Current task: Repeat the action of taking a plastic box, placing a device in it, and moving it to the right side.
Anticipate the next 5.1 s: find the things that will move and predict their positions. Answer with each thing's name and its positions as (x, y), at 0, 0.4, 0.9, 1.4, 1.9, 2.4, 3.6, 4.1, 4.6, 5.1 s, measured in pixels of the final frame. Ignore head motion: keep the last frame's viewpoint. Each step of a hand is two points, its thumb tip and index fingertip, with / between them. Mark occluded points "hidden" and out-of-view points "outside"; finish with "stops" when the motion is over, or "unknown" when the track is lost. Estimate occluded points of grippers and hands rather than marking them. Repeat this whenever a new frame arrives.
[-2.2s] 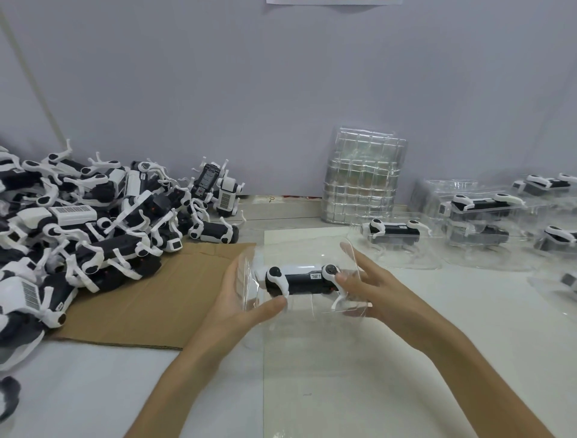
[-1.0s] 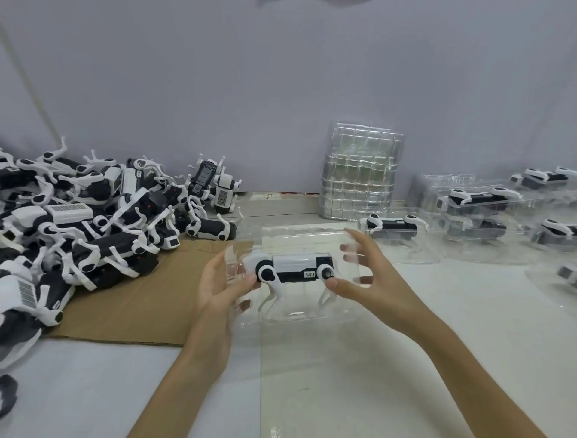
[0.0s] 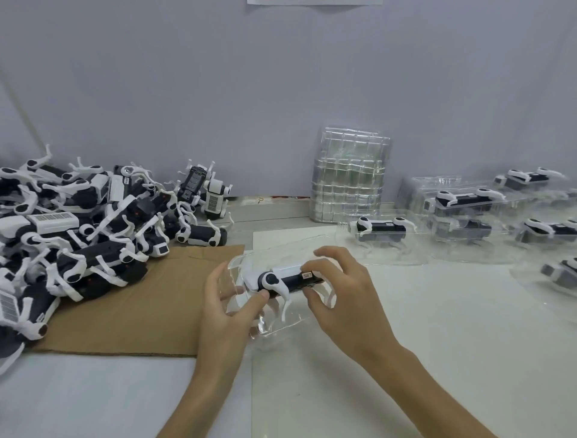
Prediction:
black and white robot dog toy: (288, 279) (294, 275) (299, 273) (296, 298) (301, 281) (306, 224) (477, 272) (574, 268) outside outside
clear plastic tray: (284, 289) (291, 285) (293, 283) (292, 301) (301, 289) (306, 237) (468, 292) (568, 288) outside outside
black and white robot dog toy: (381, 229) (381, 229) (381, 229) (381, 229) (381, 229) (381, 229) (381, 229) (381, 229) (381, 229) (369, 255)
clear plastic tray: (383, 245) (383, 245) (383, 245) (383, 245) (383, 245) (383, 245) (383, 245) (383, 245) (383, 245) (364, 274)
left hand: (268, 295)/(239, 257) (283, 303)/(239, 256) (281, 295)/(233, 255) (260, 284)/(251, 273) (266, 287)/(251, 266) (261, 293)/(243, 267) (252, 288)/(243, 266) (253, 289)/(243, 270) (258, 294)/(251, 275) (262, 298)/(256, 277)
right hand: (308, 291)/(304, 273) (292, 298)/(305, 292) (304, 306)/(313, 297) (279, 309)/(267, 272) (279, 302)/(274, 299) (295, 231)/(295, 239) (422, 298)/(443, 296) (544, 295)/(525, 282) (452, 270)/(443, 236) (361, 299)/(340, 286)

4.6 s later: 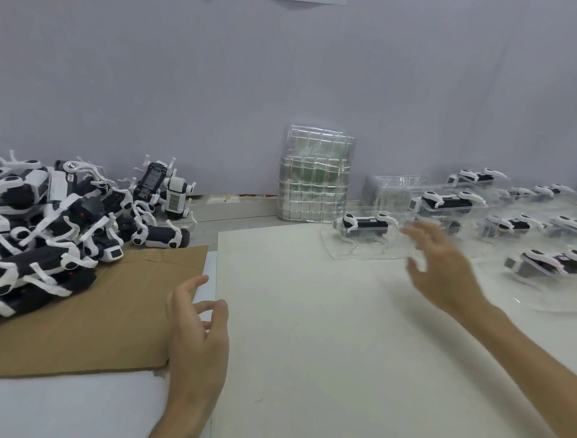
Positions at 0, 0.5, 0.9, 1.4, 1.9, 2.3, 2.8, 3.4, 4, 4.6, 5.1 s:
black and white robot dog toy: (365, 226) (329, 254) (454, 263) (508, 260) (481, 259) stops
clear plastic tray: (365, 241) (326, 272) (450, 282) (503, 281) (470, 285) stops
clear plastic tray: hidden hidden hidden hidden hidden hidden (316, 137) (263, 249) (260, 280) (269, 281) (275, 276)
clear plastic tray: hidden hidden hidden hidden hidden hidden (320, 138) (268, 250) (265, 283) (274, 285) (280, 277)
clear plastic tray: hidden hidden hidden hidden hidden hidden (311, 134) (254, 243) (286, 86) (317, 166) (317, 166)
left hand: (219, 298)/(210, 278) (223, 301)/(216, 281) (225, 302)/(219, 282) (222, 302)/(214, 285) (224, 302)/(219, 282) (282, 331)/(287, 317) (275, 305)/(275, 311) (239, 282)/(236, 268) (240, 301)/(251, 308) (232, 305)/(236, 317) (242, 305)/(239, 299)
right hand: (411, 265)/(402, 232) (325, 298)/(305, 285) (448, 304)/(429, 280) (502, 295)/(477, 273) (419, 253)/(419, 228) (313, 192)/(318, 166) (309, 140)/(312, 114) (250, 247)/(248, 223) (300, 112)/(292, 87) (272, 155)/(264, 143) (296, 274)/(292, 266)

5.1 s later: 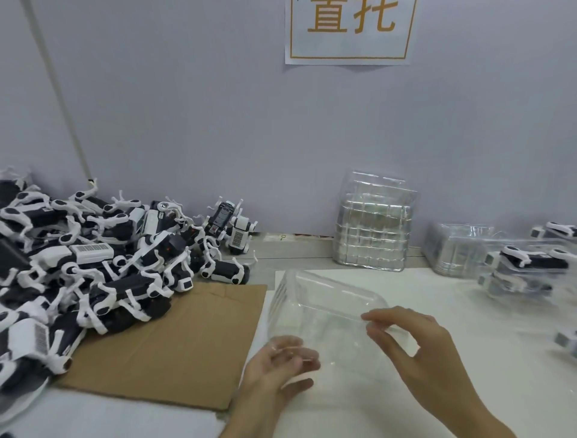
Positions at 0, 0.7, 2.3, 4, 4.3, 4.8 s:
clear plastic tray: (334, 325) (321, 329) (320, 348) (355, 371) stops
clear plastic tray: (336, 325) (312, 315) (388, 294) stops
black and white robot dog toy: hidden hidden (130, 298) (208, 295) (263, 309) (343, 306)
heap of robot dog toys: (99, 262) (99, 262) (99, 262) (113, 259) (144, 265) (137, 267)
left hand: (304, 355)/(302, 348) (289, 366)/(285, 344) (250, 340)/(250, 342) (215, 257)/(206, 247) (270, 247)/(268, 248) outside
right hand: (363, 330)/(361, 322) (342, 369)/(336, 338) (393, 342)/(382, 312) (425, 311)/(407, 316) (418, 320)/(402, 326) (402, 320)/(383, 307)

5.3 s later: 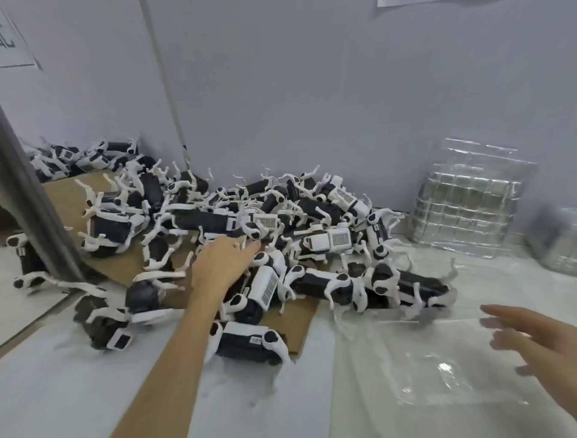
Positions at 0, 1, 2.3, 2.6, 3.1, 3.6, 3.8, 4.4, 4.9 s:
clear plastic tray: (446, 375) (446, 375) (446, 375) (446, 375) (446, 375) (421, 369) (413, 349) (405, 350) (403, 347)
black and white robot dog toy: (248, 343) (267, 304) (413, 351) (417, 359) (416, 370) (412, 347) (407, 331) (397, 330) (393, 326)
heap of robot dog toys: (239, 235) (258, 247) stops
left hand: (254, 237)/(242, 263) (274, 323)/(280, 297) (366, 386)/(371, 319) (357, 380)/(376, 328) (360, 355)/(345, 296) (356, 352)/(342, 292) (368, 367)/(342, 281) (367, 364)/(319, 274) (363, 360)/(324, 272)
right hand: (494, 339)/(478, 311) (478, 324)/(470, 325) (427, 375)/(425, 333) (448, 385)/(426, 339) (498, 357)/(464, 322) (477, 348)/(449, 287) (474, 356)/(460, 274) (454, 352)/(455, 280) (440, 335)/(444, 281)

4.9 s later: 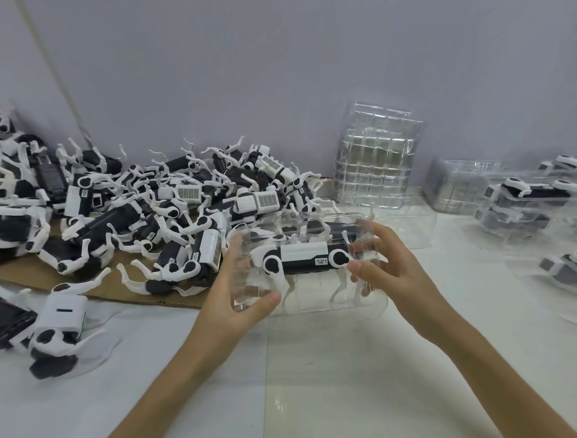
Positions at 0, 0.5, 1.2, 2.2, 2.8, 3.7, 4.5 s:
clear plastic tray: (308, 269) (331, 272) (355, 305) (519, 282) outside outside outside
black and white robot dog toy: (304, 257) (323, 267) (348, 295) (530, 263) outside outside outside
black and white robot dog toy: (334, 233) (334, 233) (334, 233) (334, 233) (334, 233) (328, 235) (314, 264)
left hand: (285, 297)/(244, 226) (265, 282)/(260, 239) (279, 290)/(295, 278) (288, 317)/(305, 317) (287, 320)/(305, 319) (296, 323)/(308, 322) (280, 278)/(268, 249)
right hand: (350, 265)/(352, 221) (364, 268)/(356, 240) (318, 323)/(299, 286) (477, 261)/(462, 250) (491, 256)/(490, 253) (347, 280)/(349, 235) (371, 258)/(360, 256)

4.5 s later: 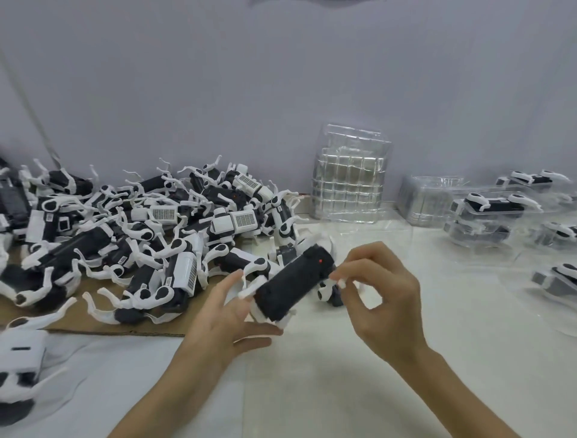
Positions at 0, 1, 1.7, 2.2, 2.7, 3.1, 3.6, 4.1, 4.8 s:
clear plastic tray: (362, 242) (362, 242) (362, 242) (362, 242) (417, 277) (357, 382) (284, 311) (285, 301) (277, 308)
black and white robot dog toy: (290, 284) (317, 351) hidden hidden (420, 265) (354, 372) (284, 308) (285, 297) (275, 296)
left hand: (255, 300)/(244, 271) (290, 354)/(288, 313) unknown
right hand: (345, 276)/(334, 275) (322, 358)/(303, 324) unknown

